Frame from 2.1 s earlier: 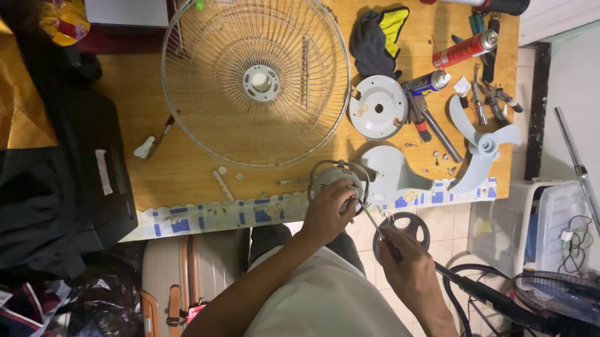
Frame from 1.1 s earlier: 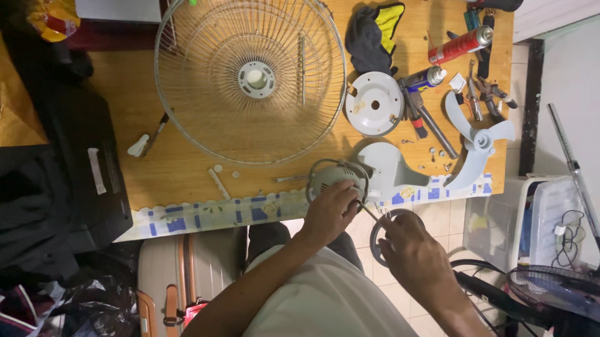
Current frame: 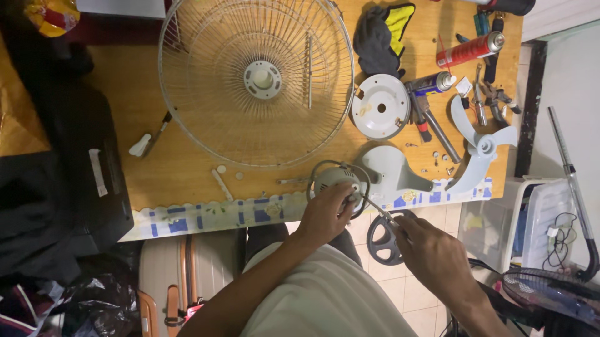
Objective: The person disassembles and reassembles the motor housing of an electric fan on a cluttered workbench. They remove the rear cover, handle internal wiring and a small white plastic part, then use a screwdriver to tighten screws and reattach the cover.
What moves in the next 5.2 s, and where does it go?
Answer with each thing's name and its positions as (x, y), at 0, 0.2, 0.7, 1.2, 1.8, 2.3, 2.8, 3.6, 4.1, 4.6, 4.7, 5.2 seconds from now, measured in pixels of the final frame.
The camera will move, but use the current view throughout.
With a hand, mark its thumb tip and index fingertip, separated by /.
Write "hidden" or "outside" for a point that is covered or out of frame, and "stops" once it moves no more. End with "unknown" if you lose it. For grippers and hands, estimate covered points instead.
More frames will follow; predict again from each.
screwdriver with red and black handle: (386, 216) (388, 214) (379, 200) (361, 188) (360, 189) (356, 193) stops
small white plastic part: hidden hidden (346, 186) (343, 190) (341, 192) (341, 196) (339, 198) (306, 181) (288, 185) (286, 184) (288, 183) (292, 184)
left hand: (353, 204)/(352, 186) (353, 203)/(352, 186) (350, 197)/(348, 179) (339, 192)/(343, 178) (333, 194)/(337, 186) (340, 198)/(339, 190) (335, 199)/(341, 191) (302, 188)/(302, 179) (287, 193)/(288, 183) (284, 190)/(288, 188) stops
right hand: (397, 231)/(400, 224) (399, 232)/(402, 221) (376, 212)/(377, 202) (358, 199)/(355, 189) (357, 200)/(356, 190) (355, 204)/(353, 193) (355, 205)/(352, 195) stops

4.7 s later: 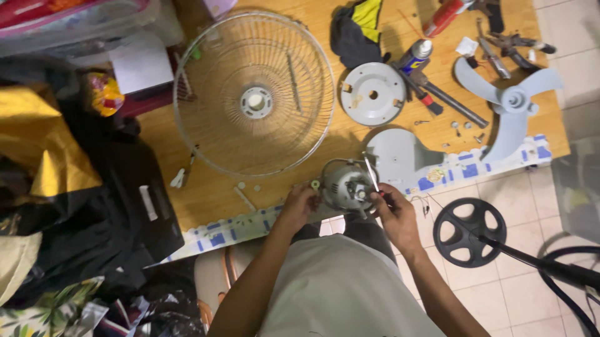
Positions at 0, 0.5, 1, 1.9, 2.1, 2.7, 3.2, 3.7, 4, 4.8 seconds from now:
grey fan motor housing: (349, 186) (349, 184) (349, 185) (345, 183) (344, 184) (346, 185) (342, 185) (334, 187) (329, 189) (349, 203)
screwdriver with red and black handle: (376, 186) (373, 183) (373, 183) (371, 180) (370, 181) (380, 179) (385, 176) (377, 174) (365, 177) (391, 196)
left hand: (314, 191)/(317, 189) (316, 191)/(318, 188) (316, 188)/(317, 186) (308, 186)/(309, 183) (306, 183)/(310, 177) (321, 181)/(320, 184) (315, 182)/(314, 181) (308, 183)/(308, 188) (303, 186)/(303, 188) (316, 206)/(315, 190)
right hand: (374, 197)/(374, 188) (371, 195)/(373, 184) (372, 194)/(372, 184) (369, 191)/(369, 182) (368, 191)/(367, 182) (377, 186)/(376, 181) (376, 177)/(376, 172) (366, 178)/(363, 173) (355, 182)/(354, 178) (386, 210)/(379, 204)

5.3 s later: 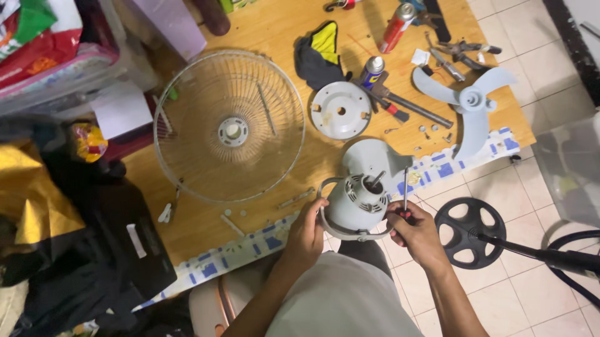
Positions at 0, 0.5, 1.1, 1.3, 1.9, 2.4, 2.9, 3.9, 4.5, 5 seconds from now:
grey fan motor housing: (357, 203) (379, 199) (416, 208) (410, 211) (392, 217) (385, 218) (388, 220) (399, 231) (403, 240) (402, 230)
screwdriver with red and black handle: (405, 203) (427, 197) (447, 196) (443, 200) (428, 206) (423, 210) (424, 213) (439, 222) (444, 232) (442, 212)
left hand: (316, 221)/(323, 200) (342, 205)/(339, 188) (386, 214)/(377, 192) (378, 218)/(370, 197) (359, 221)/(351, 202) (353, 221)/(347, 205) (354, 222)/(348, 205) (367, 235)/(365, 215) (370, 240)/(368, 224) (369, 239)/(367, 232)
right hand: (389, 215)/(388, 211) (412, 210)/(414, 188) (443, 213)/(433, 199) (437, 215)/(429, 203) (421, 220)/(415, 214) (418, 224)/(413, 217) (418, 227)/(413, 220) (434, 241)/(428, 230) (437, 250)/(432, 235) (437, 228)/(428, 215)

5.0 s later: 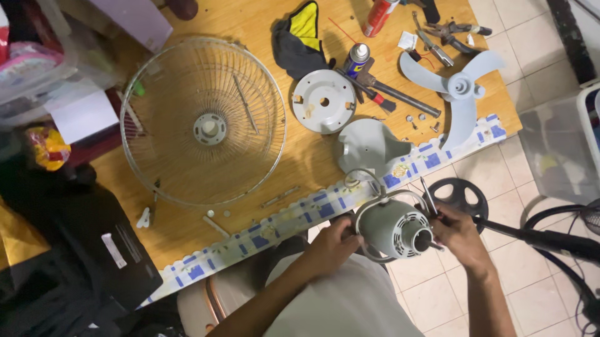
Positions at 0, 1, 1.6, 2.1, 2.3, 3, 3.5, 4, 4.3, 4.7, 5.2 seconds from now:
grey fan motor housing: (394, 228) (359, 181) (362, 170) (361, 171) (358, 183) (367, 194) (371, 191) (371, 200) (370, 213) (364, 217) (364, 212)
screwdriver with red and black handle: (434, 208) (349, 136) (408, 159) (407, 152) (400, 156) (421, 187) (424, 187) (425, 197) (424, 206) (419, 208) (420, 203)
small white plastic part: hidden hidden hidden hidden hidden (325, 193) (312, 186) (325, 164) (349, 163) (350, 168) (359, 164)
left hand: (361, 240)/(359, 232) (379, 215)/(388, 211) (389, 198)/(397, 198) (317, 201)/(328, 204) (327, 182)/(335, 190) (320, 177)/(339, 189) (312, 183)/(322, 184) (325, 166)/(330, 160) (346, 167)/(351, 165) (345, 173)/(352, 168) (359, 166)/(359, 158)
right hand: (429, 224)/(420, 210) (355, 149)/(344, 139) (399, 171)/(392, 174) (399, 167)/(393, 174) (396, 174)/(391, 179) (402, 190)/(394, 193) (404, 190)/(397, 190) (404, 201)/(397, 199) (403, 210)/(396, 206) (398, 211)/(391, 206) (399, 206)/(391, 201)

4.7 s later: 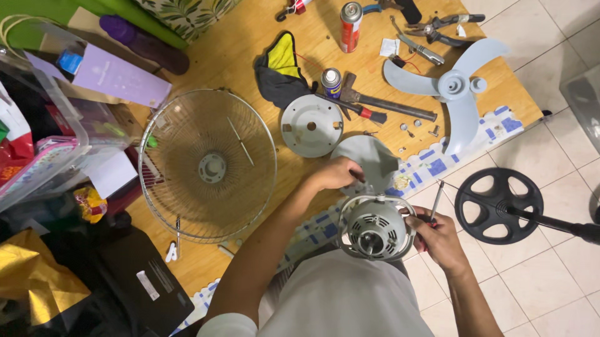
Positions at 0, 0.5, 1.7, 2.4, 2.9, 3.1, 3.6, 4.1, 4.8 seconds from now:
grey fan motor housing: (375, 229) (375, 224) (361, 225) (329, 222) (317, 218) (315, 218) (314, 219) (330, 215) (325, 209)
screwdriver with red and black handle: (433, 214) (434, 209) (420, 212) hidden hidden hidden (321, 238) (347, 221) (367, 196)
small white plastic part: (360, 178) (367, 173) (362, 185) (323, 189) (305, 195) (304, 196) (303, 197) hidden hidden
left hand: (355, 184)/(363, 178) (367, 176)/(367, 167) (357, 194)/(363, 189) (326, 188)/(330, 183) (307, 194)/(309, 189) (305, 195)/(307, 191) (305, 195)/(306, 190) (321, 196)/(323, 188) (319, 197)/(320, 192)
right hand: (410, 220)/(403, 215) (410, 215)/(403, 209) (395, 220)/(391, 211) (348, 241)/(340, 223) (334, 242)/(325, 228) (329, 240)/(322, 230) (334, 239)/(326, 227) (354, 223)/(349, 212) (363, 205)/(361, 194)

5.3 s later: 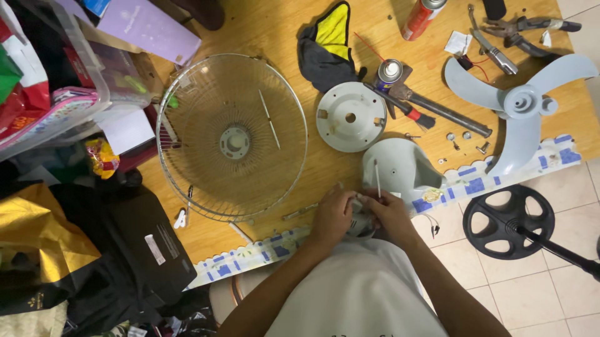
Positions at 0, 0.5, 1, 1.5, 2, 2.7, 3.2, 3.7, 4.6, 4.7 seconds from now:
grey fan motor housing: (358, 218) (349, 218) (345, 216) (343, 214) (340, 215) (346, 218) stops
screwdriver with red and black handle: (380, 192) (360, 188) (353, 166) (339, 181) (336, 189) stops
small white plastic part: (356, 199) (343, 198) (338, 196) (336, 196) (334, 196) (335, 199) stops
left hand: (351, 201)/(353, 193) (339, 203)/(337, 196) (334, 202)/(333, 197) (332, 203)/(330, 197) (329, 204)/(327, 200) (333, 204)/(332, 197) (332, 204)/(331, 197) stops
right hand: (366, 199)/(363, 195) (356, 195)/(355, 177) (351, 173)/(354, 165) (341, 191)/(339, 184) (339, 189)/(355, 162) (370, 187)/(365, 183) (346, 201)/(344, 194) (344, 202)/(344, 195) (353, 191)/(351, 192) (351, 191)/(349, 191)

